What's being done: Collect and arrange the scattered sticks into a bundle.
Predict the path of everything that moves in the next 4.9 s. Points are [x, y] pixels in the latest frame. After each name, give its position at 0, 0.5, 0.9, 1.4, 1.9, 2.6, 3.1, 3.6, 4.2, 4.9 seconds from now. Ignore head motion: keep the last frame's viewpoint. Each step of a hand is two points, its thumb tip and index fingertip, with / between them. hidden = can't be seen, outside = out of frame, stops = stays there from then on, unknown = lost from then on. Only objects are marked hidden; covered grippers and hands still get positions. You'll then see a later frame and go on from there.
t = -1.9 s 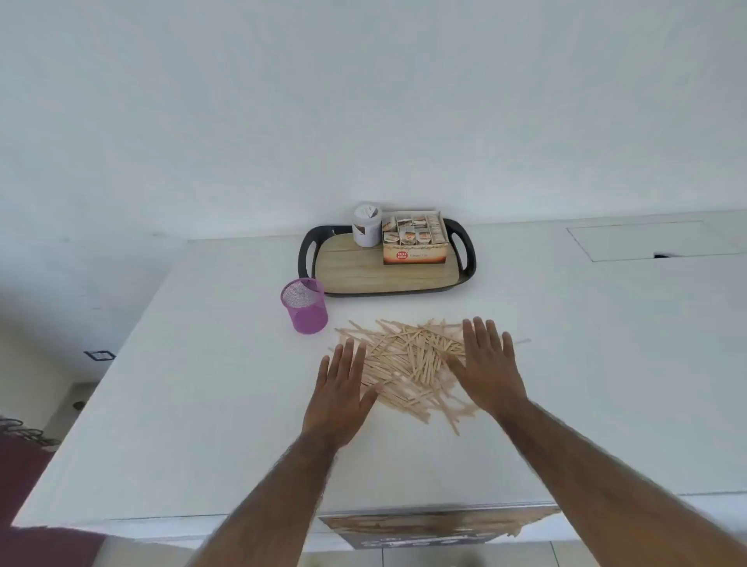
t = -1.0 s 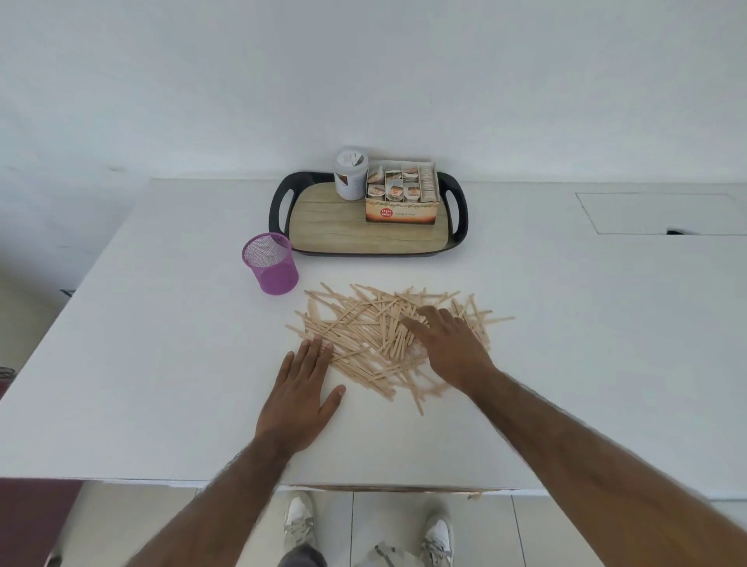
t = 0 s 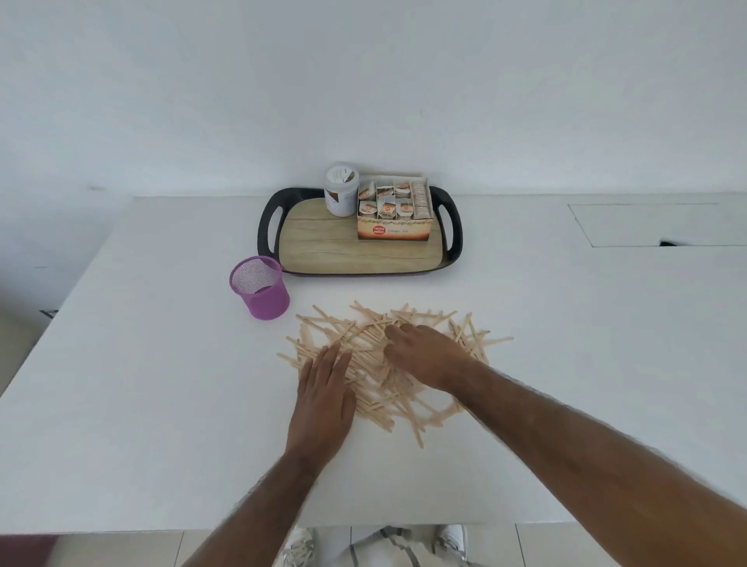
bundle of wooden sticks: hidden hidden hidden [395, 298] [383, 297] [373, 298] [367, 309] [369, 340] [377, 345] [371, 330]
left hand: [345, 387]/[348, 352] [343, 371]/[352, 345] [336, 357]/[351, 335] [379, 326]/[370, 304] [354, 295]/[386, 294] [358, 293]/[380, 301] [337, 299]/[375, 302] [363, 304]/[385, 316] [365, 314]/[372, 349] [361, 320]/[379, 331]
right hand: [413, 353]/[397, 350] [408, 355]/[394, 353] [404, 350]/[391, 354] [396, 287]/[392, 289] [387, 297]/[382, 294] [368, 308]/[354, 308] [366, 314]/[351, 322] [367, 346]/[362, 345] [385, 344]/[385, 342] [388, 350]/[383, 341]

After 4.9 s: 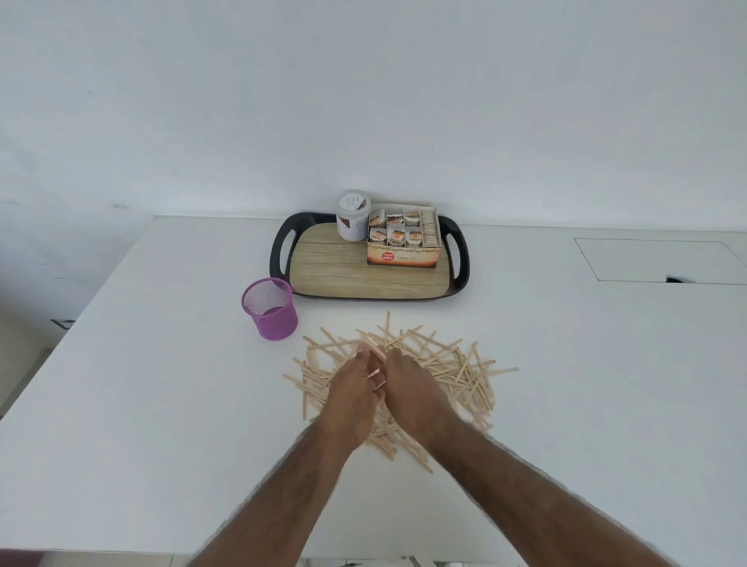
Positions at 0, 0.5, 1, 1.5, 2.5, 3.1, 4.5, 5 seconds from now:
bundle of wooden sticks: [377, 357] [348, 385] [345, 390] [342, 386] [345, 382] [359, 365] [357, 347] [353, 329]
left hand: [368, 346]/[385, 357] [339, 358]/[346, 356] [334, 349]/[349, 357] [332, 346]/[348, 353] [332, 353]/[348, 348] [355, 339]/[369, 330] [354, 332]/[365, 325] [346, 307]/[352, 303]
right hand: [394, 377]/[389, 368] [437, 368]/[405, 352] [420, 374]/[394, 362] [428, 371]/[417, 378] [410, 342]/[409, 352] [389, 344]/[385, 361] [392, 321]/[382, 323] [409, 309]/[400, 316]

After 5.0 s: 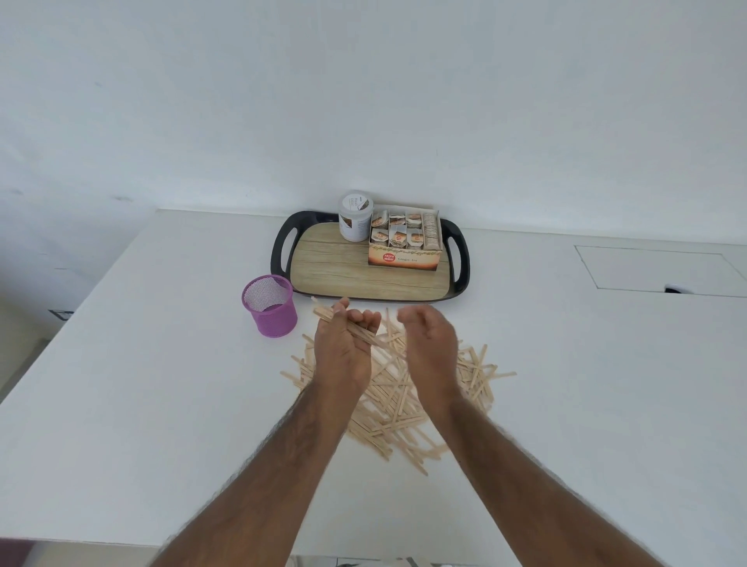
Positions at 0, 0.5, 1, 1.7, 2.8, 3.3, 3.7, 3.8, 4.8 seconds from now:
bundle of wooden sticks: [353, 329] [384, 335] [375, 325] [388, 340] [375, 357] [398, 357] [400, 362] [400, 361] [385, 358]
left hand: [346, 307]/[352, 302] [388, 296]/[413, 320] [371, 291]/[398, 287] [359, 295]/[387, 321] [319, 310]/[349, 314] [380, 322]/[390, 353] [395, 328]/[393, 363] [395, 329]/[395, 365] [369, 331]/[363, 366]
right hand: [409, 310]/[399, 317] [423, 312]/[388, 312] [389, 316]/[376, 331] [410, 325]/[419, 348] [404, 337]/[392, 357] [416, 319]/[425, 353] [417, 329]/[421, 359] [415, 328]/[413, 357] [404, 346]/[399, 352]

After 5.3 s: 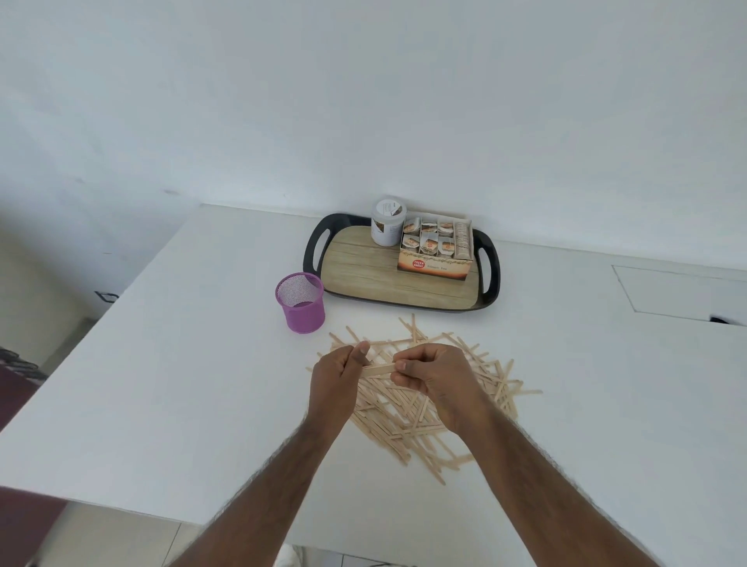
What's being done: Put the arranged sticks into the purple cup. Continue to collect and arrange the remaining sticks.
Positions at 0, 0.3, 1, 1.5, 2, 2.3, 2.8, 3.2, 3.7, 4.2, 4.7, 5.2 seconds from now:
bundle of wooden sticks: [378, 369] [361, 365] [303, 296] stops
pile of loose wooden sticks: [411, 403] [411, 403] [411, 403] [411, 403] [411, 403] [413, 397] [409, 396] [406, 391] [401, 388] [400, 383] [406, 379] [422, 390]
left hand: [361, 341]/[364, 373] [309, 350]/[327, 358] [296, 371]/[276, 347] [292, 372]/[276, 348] [374, 410]/[367, 370] [406, 428]/[396, 376] [396, 428]/[385, 370] [402, 418]/[395, 368] [392, 416]/[387, 367] [394, 416]/[384, 360] [363, 348]/[357, 330] [386, 333]/[390, 323]
right hand: [396, 368]/[396, 363] [389, 358]/[388, 353] [314, 278]/[307, 281] [320, 283]/[318, 289] [484, 350]/[470, 341] [483, 371]/[473, 365] [437, 383]/[446, 379] [400, 404]/[421, 382] [394, 405]/[417, 380] [404, 392]/[416, 380] [432, 371]/[431, 380] [420, 364]/[423, 370]

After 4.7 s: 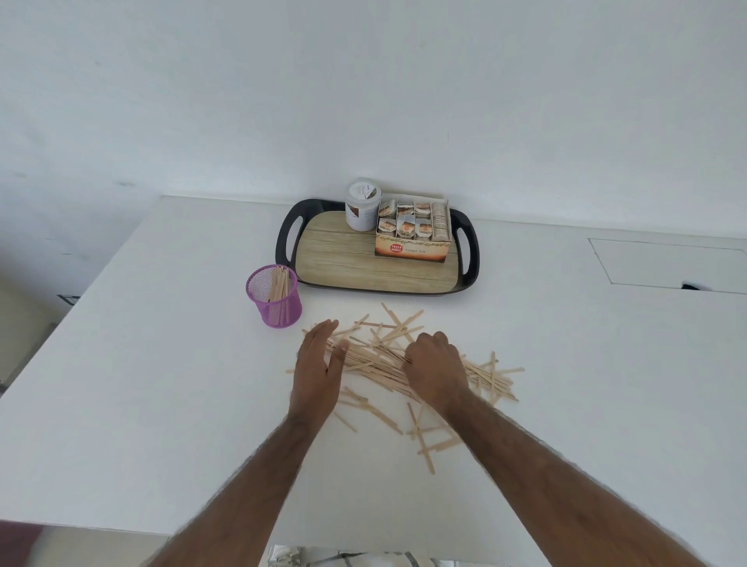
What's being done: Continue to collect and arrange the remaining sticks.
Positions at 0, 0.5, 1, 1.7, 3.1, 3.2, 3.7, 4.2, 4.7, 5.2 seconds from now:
bundle of wooden sticks: hidden [389, 347] [382, 341] [393, 325] [395, 313] [396, 304] [385, 315] [377, 322] [424, 276] [437, 265]
pile of loose wooden sticks: [388, 369] [405, 382] stops
left hand: [341, 340]/[335, 322] [364, 323]/[368, 313] [366, 325]/[374, 310] [386, 332]/[379, 306] [360, 317]/[372, 312] [364, 318]/[378, 312] [387, 306]/[411, 308] [397, 322]/[407, 312] [367, 299]/[407, 299] [368, 306]/[417, 302]
right hand: [414, 358]/[414, 368] [401, 352]/[405, 358] [392, 343]/[390, 348] [405, 333]/[398, 343] [408, 322]/[396, 332] [411, 317]/[402, 327] [391, 312]/[388, 314] [396, 327]/[386, 319] [416, 268]/[410, 275] [429, 252]/[423, 253]

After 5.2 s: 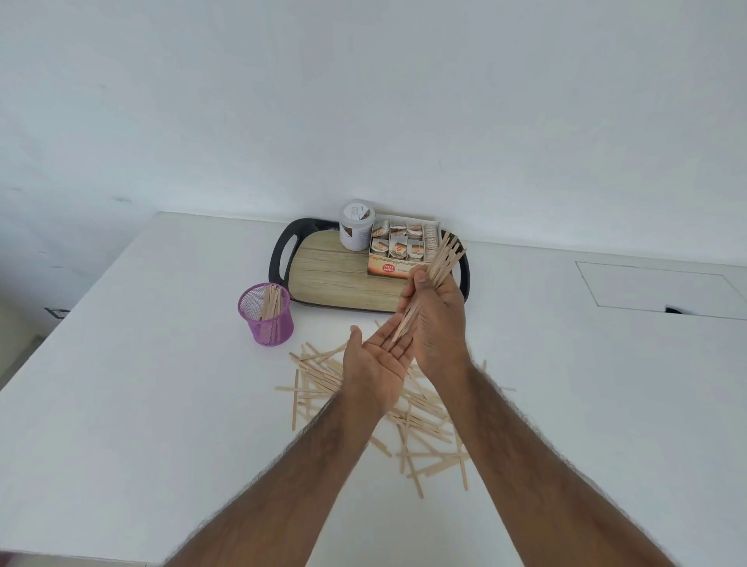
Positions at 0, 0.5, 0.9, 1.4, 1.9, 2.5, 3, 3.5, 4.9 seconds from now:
bundle of wooden sticks: [427, 288] [409, 316] [411, 322] [397, 333] [396, 334] [399, 340] stops
left hand: [360, 326]/[408, 322] [374, 308]/[408, 298] [398, 314]/[417, 318] [385, 314]/[377, 338] [370, 304]/[380, 327] [387, 312]/[387, 343] [393, 310]/[380, 347] [395, 309]/[378, 341] [385, 297]/[418, 336]
right hand: [419, 274]/[414, 276] [393, 277]/[395, 295] [402, 298]/[390, 299] [413, 296]/[412, 321] [410, 303]/[412, 326] [406, 311]/[414, 338] [417, 314]/[424, 349] [417, 313]/[417, 342] [418, 310]/[435, 342]

